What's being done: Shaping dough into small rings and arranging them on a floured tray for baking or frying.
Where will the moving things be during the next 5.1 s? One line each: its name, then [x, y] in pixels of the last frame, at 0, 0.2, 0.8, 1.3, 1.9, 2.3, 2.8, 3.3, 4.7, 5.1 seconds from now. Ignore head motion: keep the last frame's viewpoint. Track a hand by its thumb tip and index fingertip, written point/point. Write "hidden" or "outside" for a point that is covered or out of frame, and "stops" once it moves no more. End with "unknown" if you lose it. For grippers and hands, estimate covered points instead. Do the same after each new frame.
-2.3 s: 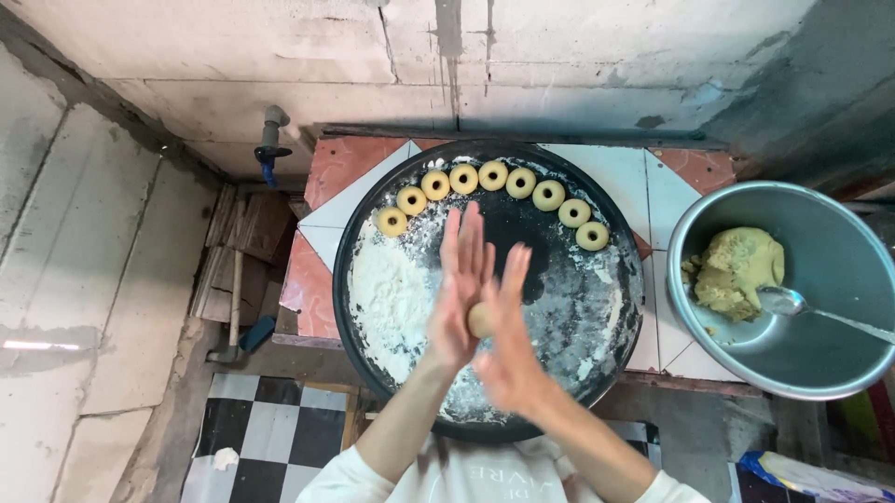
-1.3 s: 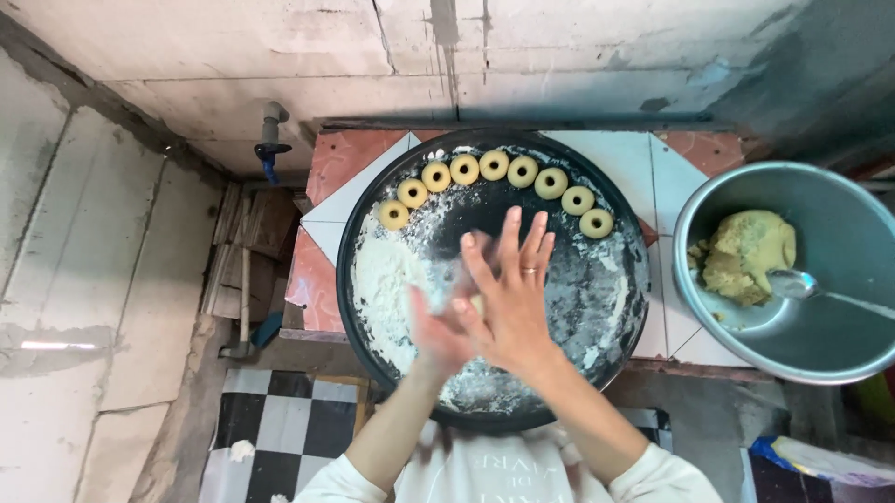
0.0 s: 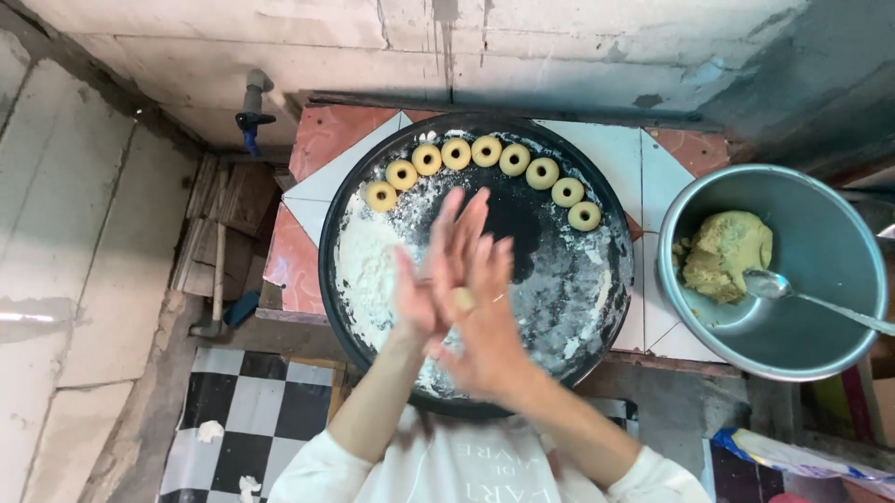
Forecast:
small yellow dough piece: [463, 299] [488, 311] [474, 299] [480, 294] [486, 289] [474, 302] [468, 302] [467, 281] [469, 297] [478, 290]
left hand: [383, 255]/[464, 198] [483, 286]/[506, 230] [447, 249]/[479, 187] [436, 232]/[503, 194] [446, 229]/[514, 204] [435, 232]/[514, 212] [431, 226]/[500, 195] [403, 216]/[487, 180] [424, 224]/[495, 214] [428, 222]/[504, 188]
right hand: [419, 323]/[439, 258] [485, 255]/[526, 208] [466, 290]/[509, 214] [431, 318]/[452, 220] [522, 232]/[539, 163] [474, 246]/[504, 176] [463, 243]/[497, 174] [468, 294]/[473, 238] [470, 230]/[488, 180] [488, 229]/[494, 182]

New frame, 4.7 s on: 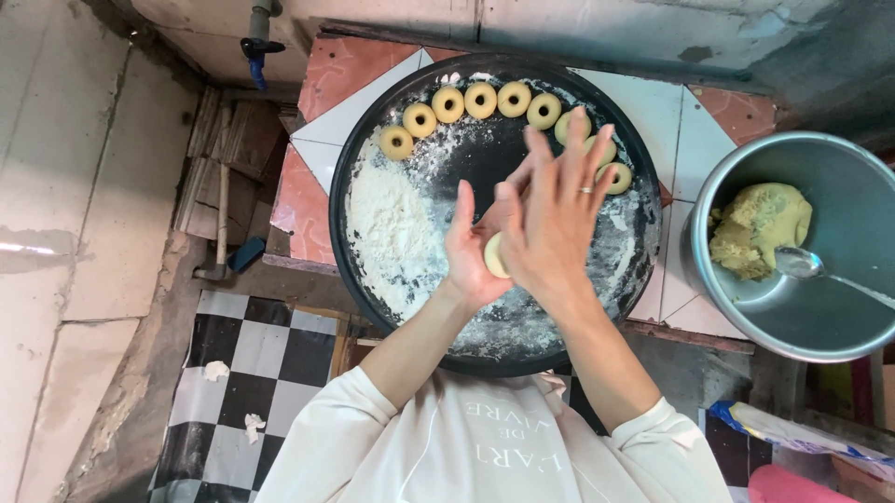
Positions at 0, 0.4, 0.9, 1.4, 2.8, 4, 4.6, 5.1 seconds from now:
small yellow dough piece: [496, 256] [506, 249] [495, 239] [520, 238] [497, 224] [491, 239] [496, 233] [467, 196]
left hand: [455, 173]/[535, 167] [457, 173]/[542, 140] [448, 156]/[515, 127] [559, 257]/[559, 205] [548, 230]/[527, 205] [536, 247]/[523, 212] [539, 236]/[525, 213] [475, 196]/[479, 181]
right hand: [503, 184]/[527, 129] [525, 184]/[536, 130] [487, 254]/[514, 221] [517, 241]/[544, 201] [497, 233]/[518, 189] [482, 244]/[503, 186] [486, 242]/[506, 185] [527, 202]/[516, 186]

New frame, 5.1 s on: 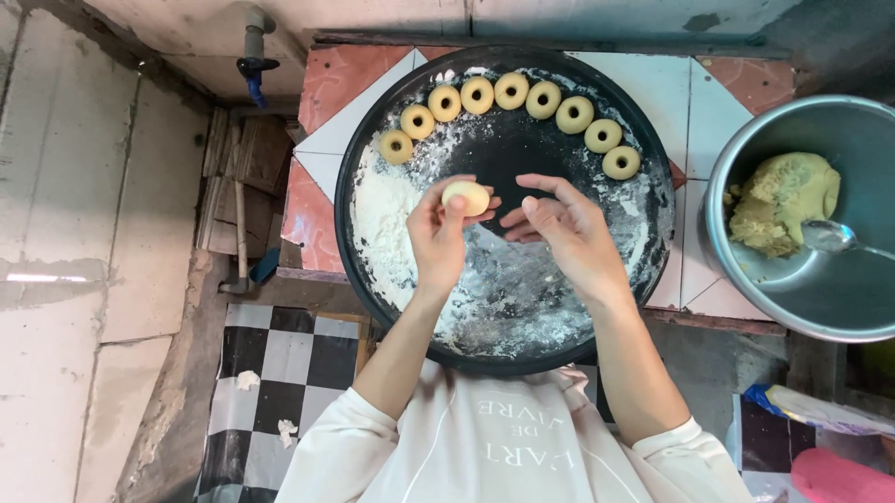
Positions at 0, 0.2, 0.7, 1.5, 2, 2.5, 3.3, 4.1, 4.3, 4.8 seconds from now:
small yellow dough piece: [466, 198] [473, 198] [502, 212] [497, 233] [492, 232] [496, 230] [489, 241] [460, 252] [453, 247] [444, 244]
left hand: [473, 198]/[476, 182] [483, 198]/[484, 185] [508, 218]/[514, 201] [539, 237]/[522, 211] [534, 236]/[525, 208] [531, 233]/[528, 206] [530, 259]/[523, 220] [398, 205]/[476, 171] [391, 205]/[459, 174] [384, 206]/[443, 172]
right hand: [525, 201]/[515, 183] [522, 203]/[515, 188] [502, 226]/[516, 183] [484, 243]/[505, 187] [492, 222]/[506, 186] [491, 225]/[508, 185] [476, 241]/[492, 191] [451, 261]/[452, 211] [475, 241]/[467, 217] [452, 292]/[450, 255]

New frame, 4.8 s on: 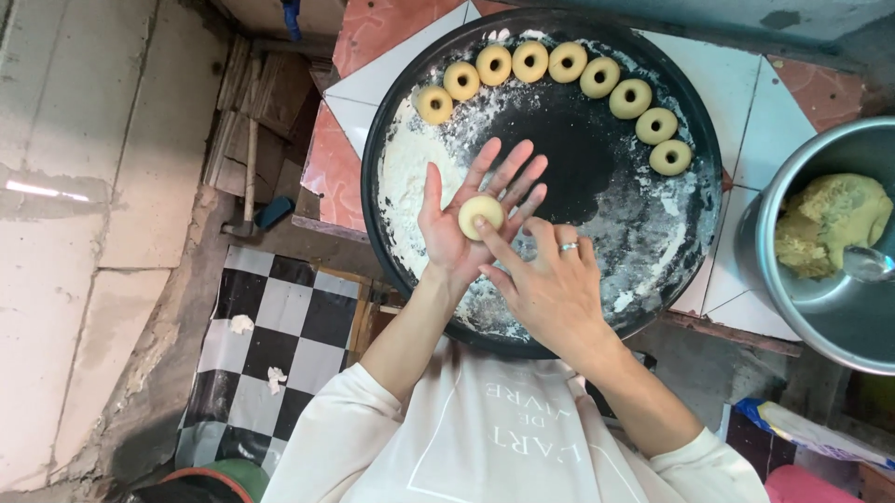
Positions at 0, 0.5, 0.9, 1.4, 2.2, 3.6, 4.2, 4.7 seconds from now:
small yellow dough piece: [481, 217] [355, 233] [356, 240] [382, 228] [474, 217] [466, 221] stops
left hand: [423, 167]/[493, 139] [289, 209]/[324, 167] [295, 215]/[328, 176] [325, 198]/[360, 160] [443, 173]/[483, 146] [430, 174]/[485, 139] [425, 176]/[495, 148] [425, 178]/[505, 151]
right hand: [484, 267]/[487, 229] [483, 210]/[477, 192] [430, 190]/[431, 174] [447, 180]/[450, 174] [478, 219]/[477, 205] [504, 245]/[484, 236] [491, 255]/[475, 236] [492, 252]/[474, 233]

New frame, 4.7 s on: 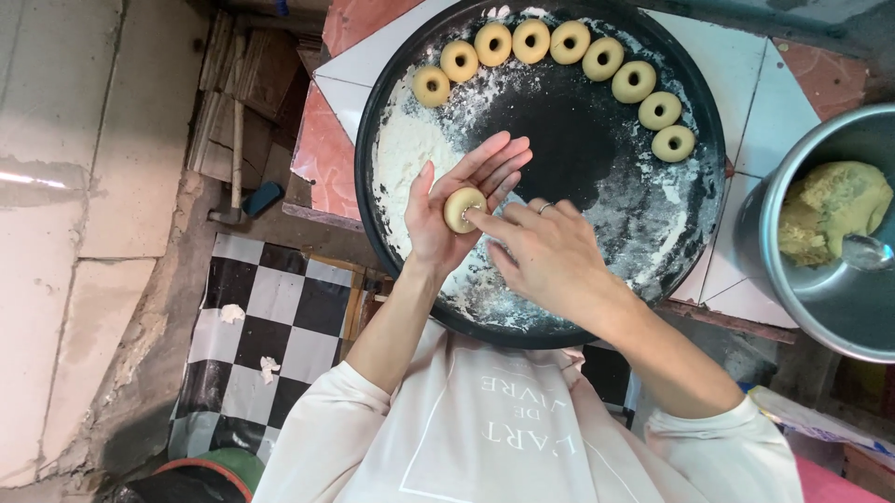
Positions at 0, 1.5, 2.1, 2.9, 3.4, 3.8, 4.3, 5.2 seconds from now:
small yellow dough piece: [464, 210] [493, 201] [493, 192] [515, 184] [512, 183] [493, 177] [389, 201] [424, 206]
left hand: [423, 165]/[507, 136] [509, 148]/[536, 139] [540, 177]/[559, 161] [521, 199]/[527, 153] [500, 197]/[497, 134] [482, 180]/[487, 158] [344, 174]/[375, 156] [368, 171]/[421, 138]
right hand: [492, 242]/[473, 222] [505, 230]/[485, 209] [511, 243]/[480, 230] [516, 237]/[498, 218] [523, 198]/[505, 219] [464, 204]/[498, 197] [442, 186]/[442, 155] [436, 249]/[424, 208]

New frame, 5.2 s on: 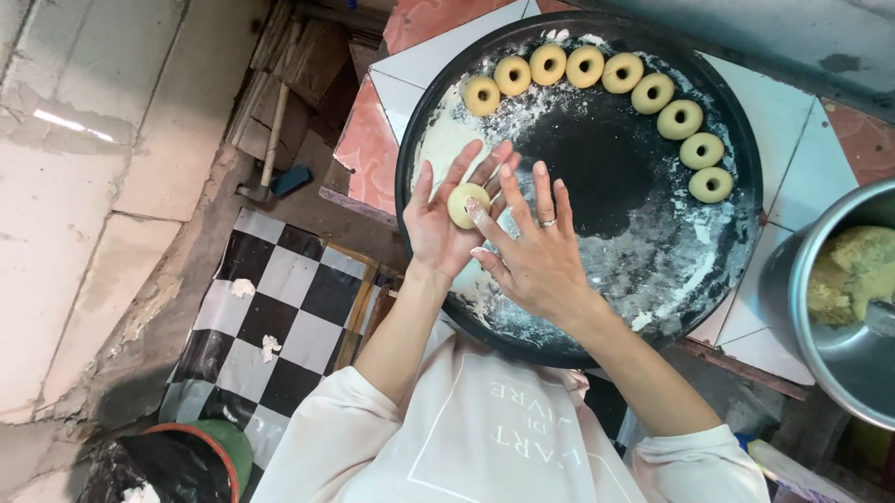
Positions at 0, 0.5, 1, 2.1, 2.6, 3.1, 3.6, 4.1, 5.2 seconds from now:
small yellow dough piece: [468, 205] [477, 206] [484, 209] [538, 201] [557, 213] [563, 217] [566, 214] [560, 217] [533, 214]
left hand: [420, 164]/[476, 140] [431, 167]/[490, 141] [443, 166]/[500, 142] [544, 198]/[552, 183] [573, 246]/[583, 184] [568, 228]/[572, 193] [574, 229]/[578, 180] [567, 241]/[579, 185] [521, 187]/[556, 186]
right hand: [472, 249]/[467, 208] [474, 250]/[471, 212] [494, 250]/[490, 209] [587, 223]/[539, 218] [617, 215]/[549, 217] [619, 215]/[548, 221] [625, 214]/[547, 217] [613, 218]/[546, 216] [546, 261]/[562, 240]

